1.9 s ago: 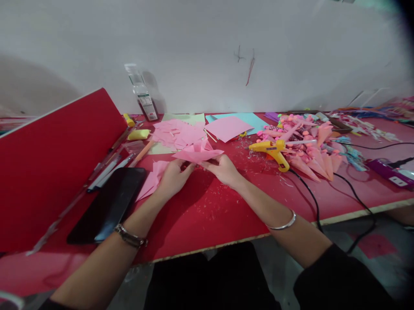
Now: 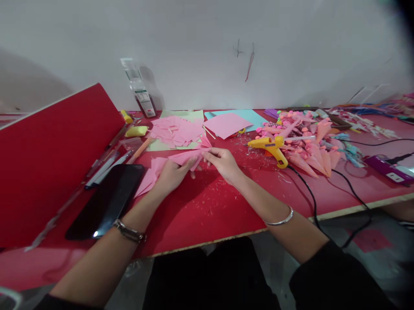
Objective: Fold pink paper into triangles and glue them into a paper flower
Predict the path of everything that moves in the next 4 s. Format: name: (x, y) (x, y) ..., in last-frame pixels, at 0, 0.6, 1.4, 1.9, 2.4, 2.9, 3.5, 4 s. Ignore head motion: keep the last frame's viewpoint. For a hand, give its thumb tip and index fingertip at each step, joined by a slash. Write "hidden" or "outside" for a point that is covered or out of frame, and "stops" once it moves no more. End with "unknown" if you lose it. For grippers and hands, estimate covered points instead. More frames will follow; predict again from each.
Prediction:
pink folded paper triangle: (191, 158) (192, 158) (203, 155) (202, 155) (198, 155) (192, 156) (197, 166) (196, 165)
left hand: (197, 158)/(199, 170) (196, 161)/(188, 175) (192, 157)/(190, 169) (193, 157)/(187, 169) (196, 158)/(193, 161) (190, 158)/(190, 156) (191, 158)/(191, 166) (187, 153)/(185, 164)
right hand: (202, 153)/(204, 161) (200, 157)/(200, 161) (205, 153)/(210, 158) (202, 156)/(203, 164) (201, 156)/(205, 168) (210, 147)/(202, 142) (200, 163)/(193, 163) (202, 160)/(200, 160)

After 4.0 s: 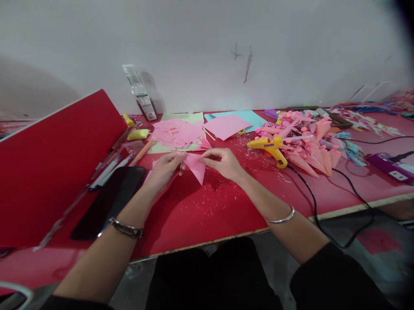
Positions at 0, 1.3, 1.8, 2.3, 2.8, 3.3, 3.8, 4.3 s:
pink folded paper triangle: (196, 166) (192, 161) (195, 158) (193, 158) (196, 161) (196, 166) (195, 172) (197, 159)
left hand: (187, 155)/(185, 166) (190, 156)/(196, 159) (193, 164)/(200, 168) (199, 164)/(196, 172) (204, 170)/(199, 178) (199, 164)/(196, 164) (193, 159)/(188, 173) (189, 155)/(189, 166)
right hand: (201, 161)/(200, 161) (208, 160)/(194, 157) (204, 156)/(205, 158) (202, 161)/(199, 154) (200, 161)/(203, 167) (199, 164)/(202, 171) (197, 168)/(202, 174) (202, 154)/(205, 161)

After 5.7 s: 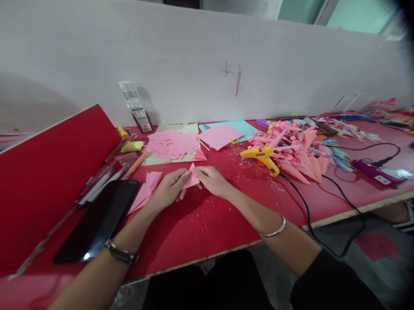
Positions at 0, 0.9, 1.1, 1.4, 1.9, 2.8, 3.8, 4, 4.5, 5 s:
pink folded paper triangle: (192, 177) (192, 188) (194, 190) (193, 190) (193, 189) (193, 185) (196, 187) (198, 193) (193, 186) (191, 170)
left hand: (192, 175)/(193, 184) (188, 174)/(182, 190) (190, 173)/(184, 191) (189, 172)/(182, 194) (189, 172)/(184, 192) (191, 173)/(183, 190) (191, 174)/(185, 191) (195, 178)/(187, 194) (189, 173)/(183, 191) (186, 168)/(191, 170)
right hand: (192, 170)/(199, 183) (189, 178)/(194, 186) (190, 180)/(199, 188) (190, 179)/(194, 189) (189, 177)/(192, 188) (193, 177)/(198, 183) (195, 178)/(196, 182) (195, 183)/(200, 185) (198, 179)/(204, 183) (193, 171)/(193, 177)

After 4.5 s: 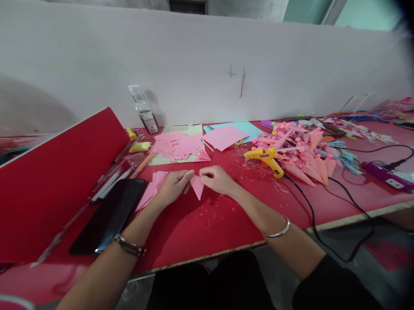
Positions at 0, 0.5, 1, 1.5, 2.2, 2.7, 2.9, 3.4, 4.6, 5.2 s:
pink folded paper triangle: (197, 186) (196, 170) (197, 175) (196, 178) (196, 173) (194, 174) (190, 170) (185, 167) (183, 169) (179, 166)
pink folded paper triangle: (204, 156) (204, 156) (204, 156) (204, 156) (204, 156) (204, 156) (204, 156) (199, 157) (198, 174) (196, 167)
left hand: (194, 173)/(187, 191) (190, 168)/(195, 171) (192, 183)/(192, 172) (192, 188)/(194, 183) (199, 185)/(195, 169) (197, 181)/(197, 171) (193, 176)/(193, 168) (188, 173)/(188, 164) (185, 168)/(184, 178) (181, 165)/(184, 170)
right hand: (202, 179)/(208, 183) (197, 171)/(197, 177) (197, 176)/(200, 182) (191, 189)/(189, 171) (191, 179)/(190, 172) (193, 177)/(188, 178) (196, 168)/(190, 171) (201, 156)/(195, 150) (196, 170)/(194, 169) (196, 161)/(193, 159)

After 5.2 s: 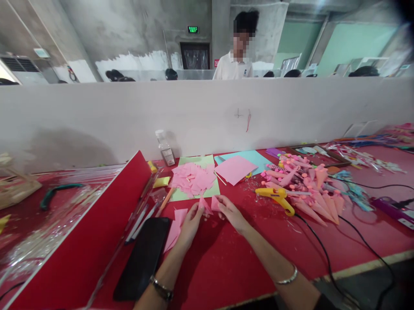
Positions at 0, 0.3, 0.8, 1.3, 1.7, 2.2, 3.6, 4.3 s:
pink folded paper triangle: (203, 206) (200, 206) (199, 209) (200, 213) (200, 210) (199, 207) (212, 203) (215, 197)
pink folded paper triangle: (215, 204) (216, 203) (218, 199) (222, 202) (219, 218) (218, 217) (225, 232) (225, 232)
left hand: (205, 206)/(206, 208) (198, 204)/(202, 203) (194, 202)/(200, 200) (195, 203)/(201, 200) (196, 203)/(200, 199) (202, 212)/(197, 196) (209, 214)/(209, 205) (219, 224)/(219, 207)
right hand: (218, 203)/(213, 197) (216, 210)/(214, 195) (220, 204)/(218, 197) (227, 198)/(223, 202) (224, 199)/(218, 201) (216, 216)/(214, 198) (219, 205)/(217, 206) (220, 203)/(217, 204)

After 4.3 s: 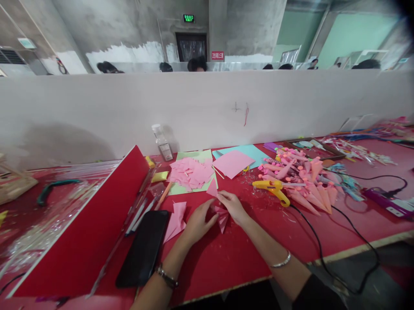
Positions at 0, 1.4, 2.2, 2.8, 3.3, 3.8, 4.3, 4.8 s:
creased pink paper piece: (176, 220) (176, 220) (176, 220) (179, 216) (202, 211) (210, 208) (211, 210) (204, 208)
left hand: (216, 215)/(217, 200) (208, 204)/(211, 202) (172, 214)/(173, 210) (180, 215)/(179, 211) (201, 217)/(199, 216) (204, 217)/(206, 207) (203, 216)/(207, 206) (198, 219)/(195, 220)
right hand: (217, 195)/(215, 197) (220, 197)/(219, 189) (220, 196)/(218, 193) (217, 200)/(214, 201) (210, 215)/(205, 202) (210, 216)/(204, 208) (208, 215)/(203, 207) (208, 212)/(206, 213)

